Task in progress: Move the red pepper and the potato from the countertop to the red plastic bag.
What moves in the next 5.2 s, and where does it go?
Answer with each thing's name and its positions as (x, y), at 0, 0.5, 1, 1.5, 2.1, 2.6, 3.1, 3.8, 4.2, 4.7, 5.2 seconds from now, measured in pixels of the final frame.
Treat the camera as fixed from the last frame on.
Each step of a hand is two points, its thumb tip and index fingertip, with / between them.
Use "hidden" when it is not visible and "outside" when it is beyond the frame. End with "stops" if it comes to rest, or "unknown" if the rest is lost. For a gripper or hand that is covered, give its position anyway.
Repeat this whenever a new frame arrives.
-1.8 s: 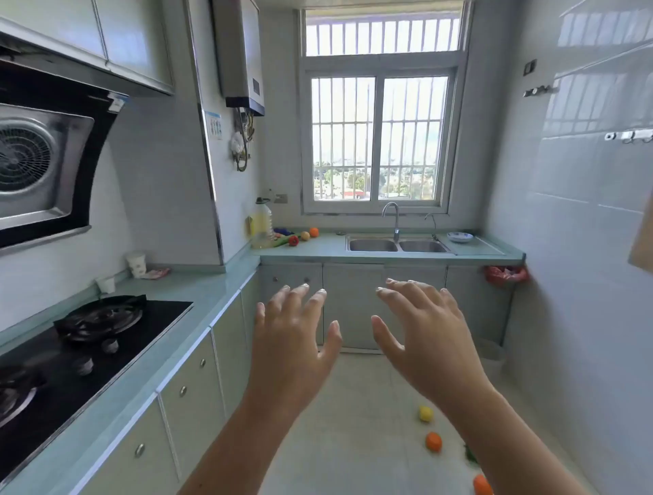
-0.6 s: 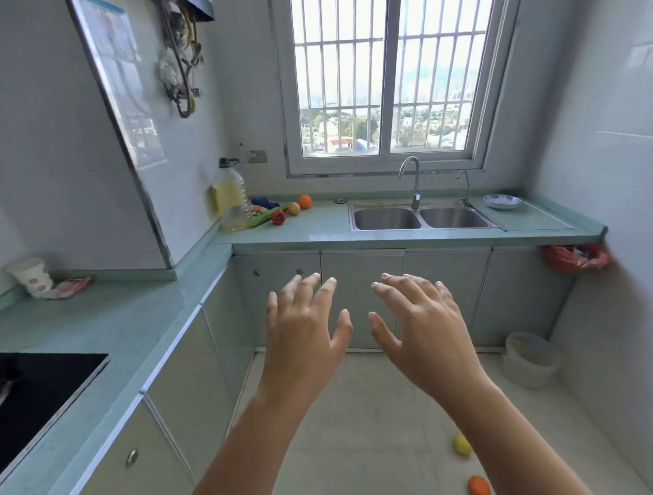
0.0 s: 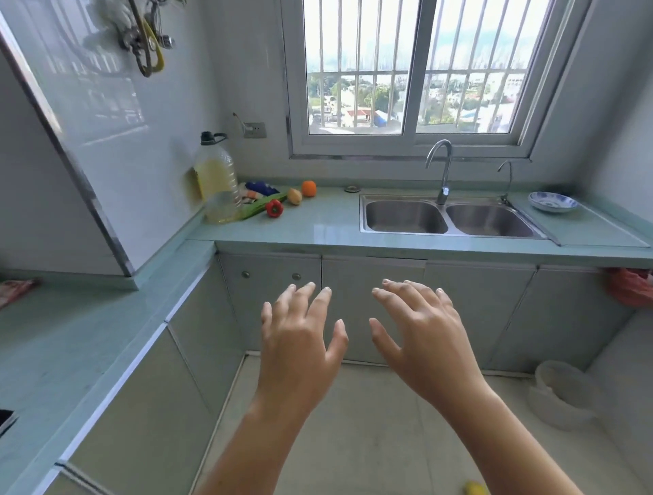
red bell pepper: (273, 208) (273, 208) (273, 208) (273, 208) (273, 208) (273, 208) (275, 207) (274, 191) (253, 195) (214, 215) (187, 306)
yellow potato: (294, 196) (294, 196) (294, 196) (294, 196) (294, 196) (294, 196) (292, 196) (288, 186) (261, 188) (214, 195) (171, 266)
left hand: (337, 321)/(326, 296) (279, 224)/(274, 217) (275, 209)/(269, 208) (281, 198)/(276, 199) (279, 199)/(275, 201) (281, 203)/(275, 200) (283, 201)/(275, 202) (280, 186)/(271, 183) (258, 187)/(246, 187) (221, 204)/(202, 204) (196, 284)/(165, 296)
right hand: (375, 318)/(378, 297) (299, 216)/(304, 211) (292, 201)/(295, 196) (295, 190)/(298, 187) (291, 195)/(294, 190) (293, 195)/(296, 188) (288, 198)/(290, 189) (284, 188)/(286, 177) (258, 189)/(257, 180) (217, 198)/(206, 189) (180, 273)/(157, 259)

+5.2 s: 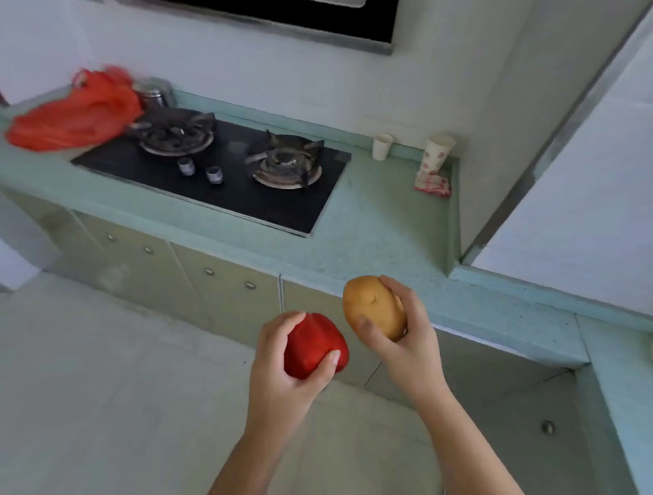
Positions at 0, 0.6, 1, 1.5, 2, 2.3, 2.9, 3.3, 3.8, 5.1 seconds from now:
red bell pepper: (315, 346) outside outside outside outside outside outside (54, 90) (80, 104) (80, 107)
yellow potato: (374, 307) (36, 301) outside outside outside outside (46, 84) (98, 111) (110, 120) (118, 121)
left hand: (338, 354)/(312, 312) outside outside outside outside outside outside (52, 85)/(54, 78) (77, 99)/(82, 93) (10, 77)/(28, 76)
right hand: (357, 323)/(374, 284) outside/(7, 269) outside outside outside outside (21, 76)/(31, 61) (76, 100)/(92, 91) (91, 108)/(107, 99) (19, 79)/(43, 80)

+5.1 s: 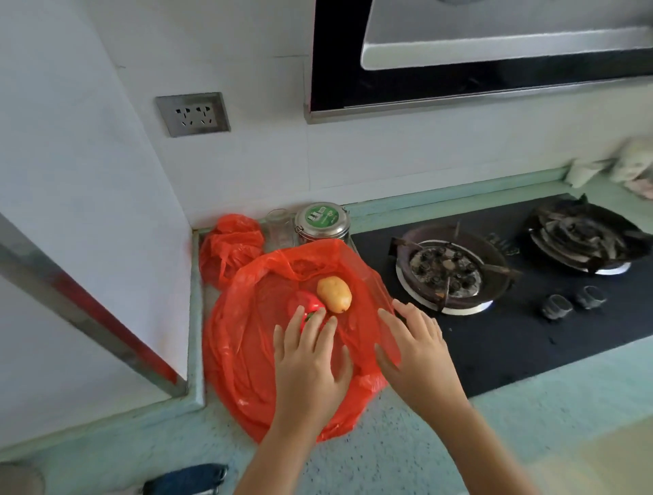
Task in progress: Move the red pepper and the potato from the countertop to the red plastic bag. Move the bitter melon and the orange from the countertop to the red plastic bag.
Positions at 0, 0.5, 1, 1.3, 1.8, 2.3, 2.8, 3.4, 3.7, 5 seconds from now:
left hand: (342, 346)/(333, 322) (457, 452)/(450, 411) outside outside outside outside outside outside outside outside
right hand: (375, 341)/(380, 314) (506, 474)/(521, 431) outside outside outside outside outside outside outside outside

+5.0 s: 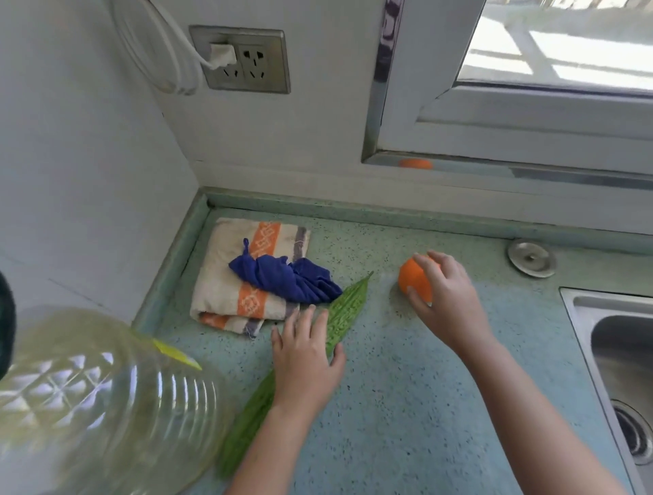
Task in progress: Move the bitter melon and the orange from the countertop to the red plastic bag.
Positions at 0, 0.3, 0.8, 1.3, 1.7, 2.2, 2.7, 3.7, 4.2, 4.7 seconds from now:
green bitter melon: (292, 371) (292, 371) (296, 370) (298, 369) (321, 373) (351, 431) outside hidden hidden hidden
orange: (420, 279) (419, 278) (431, 275) (436, 281) (443, 304) (454, 363) (488, 487) hidden hidden hidden
left hand: (341, 336)/(324, 300) (336, 338)/(318, 305) (337, 342)/(319, 306) (334, 345)/(318, 308) (346, 359)/(330, 320) (374, 417)/(341, 367) outside unknown
right hand: (411, 289)/(418, 256) (402, 285)/(410, 255) (414, 292)/(427, 256) (417, 295)/(434, 262) (426, 326)/(444, 283) (437, 400)/(458, 337) outside/(496, 469) unknown

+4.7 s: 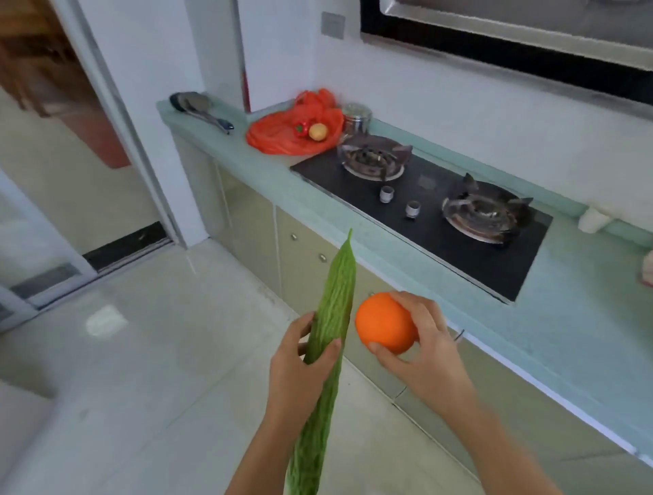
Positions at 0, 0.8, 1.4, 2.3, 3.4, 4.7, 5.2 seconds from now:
green bitter melon: (322, 367) (193, 238) (198, 191) (208, 131) (273, 125) (279, 135) (279, 133)
orange: (387, 324) (230, 184) (239, 151) (241, 109) (299, 109) (296, 127) (296, 125)
left hand: (337, 340)/(322, 311) (198, 202)/(181, 185) (201, 158)/(189, 147) (213, 106)/(209, 97) (283, 108)/(284, 100) (289, 116)/(290, 112) (286, 116)/(289, 111)
right hand: (370, 345)/(389, 296) (218, 196)/(224, 159) (228, 158)/(235, 129) (229, 110)/(238, 90) (289, 106)/(301, 94) (286, 122)/(301, 113) (286, 119)/(302, 111)

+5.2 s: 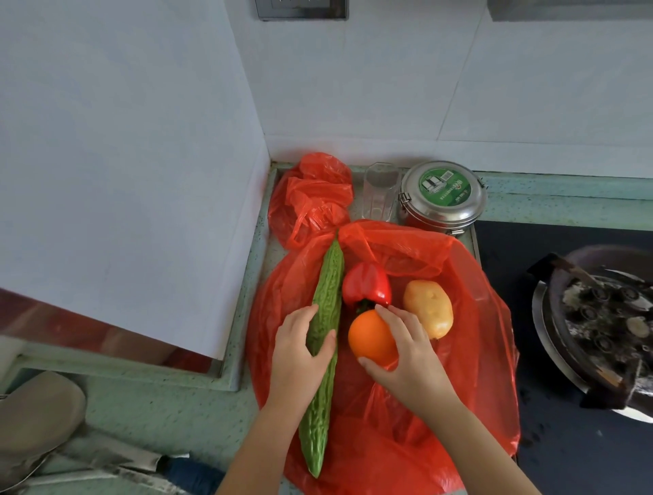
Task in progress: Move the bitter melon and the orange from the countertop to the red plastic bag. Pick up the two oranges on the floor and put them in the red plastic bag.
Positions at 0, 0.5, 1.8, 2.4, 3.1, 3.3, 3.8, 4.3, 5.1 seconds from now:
left hand: (334, 329)/(320, 300) (359, 351)/(351, 321) outside unknown
right hand: (356, 356)/(375, 299) (389, 364)/(400, 322) outside unknown

